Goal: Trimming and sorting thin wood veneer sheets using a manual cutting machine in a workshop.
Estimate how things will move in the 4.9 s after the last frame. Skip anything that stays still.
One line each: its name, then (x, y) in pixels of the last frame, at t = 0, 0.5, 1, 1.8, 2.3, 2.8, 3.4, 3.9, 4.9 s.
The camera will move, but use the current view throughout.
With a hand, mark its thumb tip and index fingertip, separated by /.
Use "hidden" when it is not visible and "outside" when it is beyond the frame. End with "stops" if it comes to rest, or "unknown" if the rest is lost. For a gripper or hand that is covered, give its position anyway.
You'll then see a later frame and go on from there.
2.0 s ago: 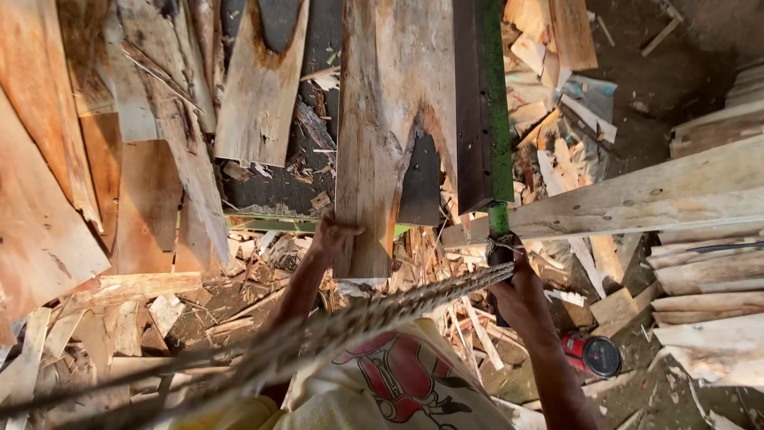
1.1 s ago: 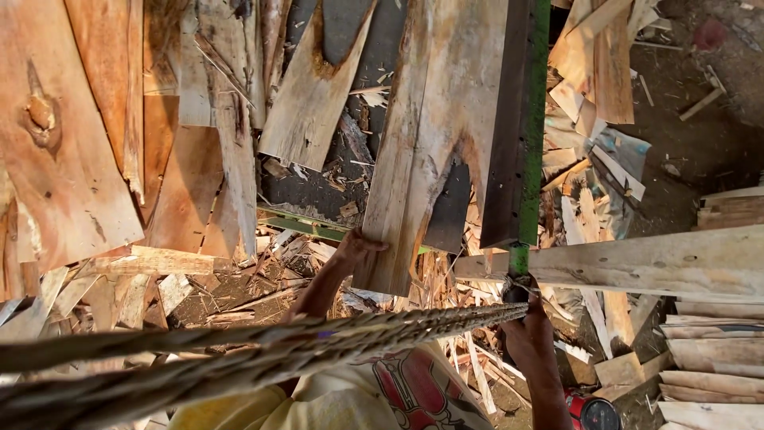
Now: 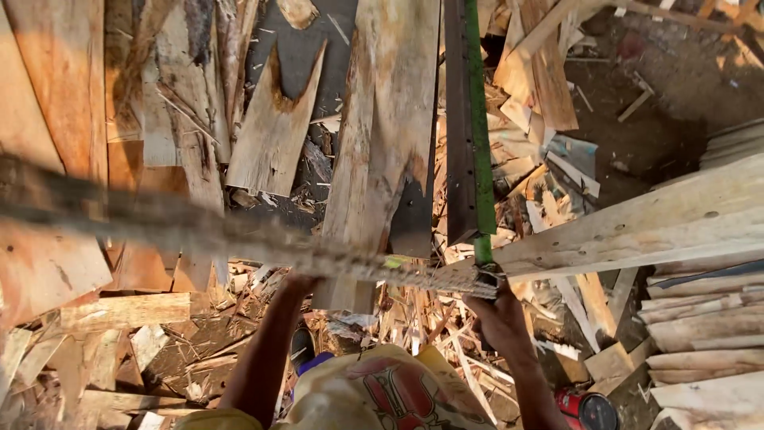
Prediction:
pale weathered veneer sheets: (382, 131) (369, 141) (369, 146) (355, 153) (354, 162) (359, 144) (344, 183) (334, 183) outside
green cutter blade lever with black handle: (470, 125) (463, 128) (464, 124) (444, 145) (473, 133) (473, 108) stops
left hand: (340, 254)/(344, 257) (329, 272)/(334, 268) (329, 278)/(333, 273) (327, 258)/(325, 251) (317, 284)/(325, 277) (295, 272)/(299, 269) (283, 296)/(283, 292) (286, 313)/(281, 296) outside
right hand: (465, 296)/(476, 280) (460, 296)/(473, 287) (466, 298)/(478, 287) (459, 294)/(469, 284) (492, 297)/(482, 287) (439, 307)/(410, 297) (346, 310)/(345, 306) (327, 310)/(327, 299) outside

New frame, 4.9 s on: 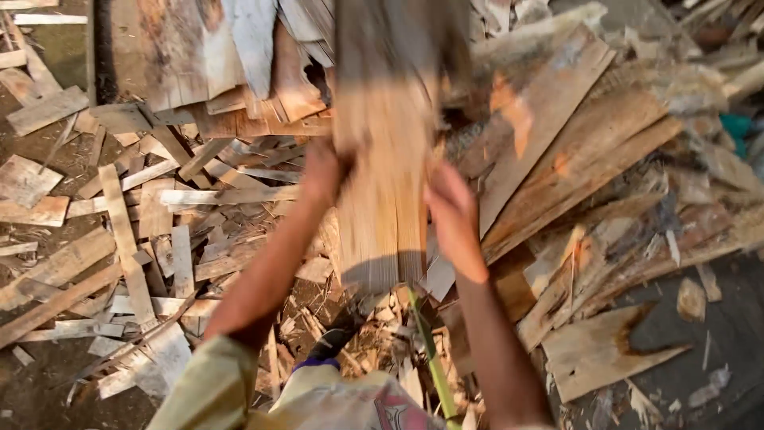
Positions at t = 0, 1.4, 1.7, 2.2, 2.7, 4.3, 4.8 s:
pale weathered veneer sheets: (384, 113) outside outside hidden hidden hidden hidden
reddish veneer sheet with knot hole: hidden (490, 155) (474, 195) (473, 245) (611, 396) outside outside
left hand: (358, 142)/(351, 137) (389, 243)/(388, 249) (369, 310)/(369, 322) (391, 337)/(394, 326) (439, 401)/(463, 416) outside/(537, 429) outside/(555, 429)
right hand: (429, 193)/(440, 162) (455, 297)/(458, 292) (443, 300)/(453, 291) (431, 379)/(444, 359) outside outside outside

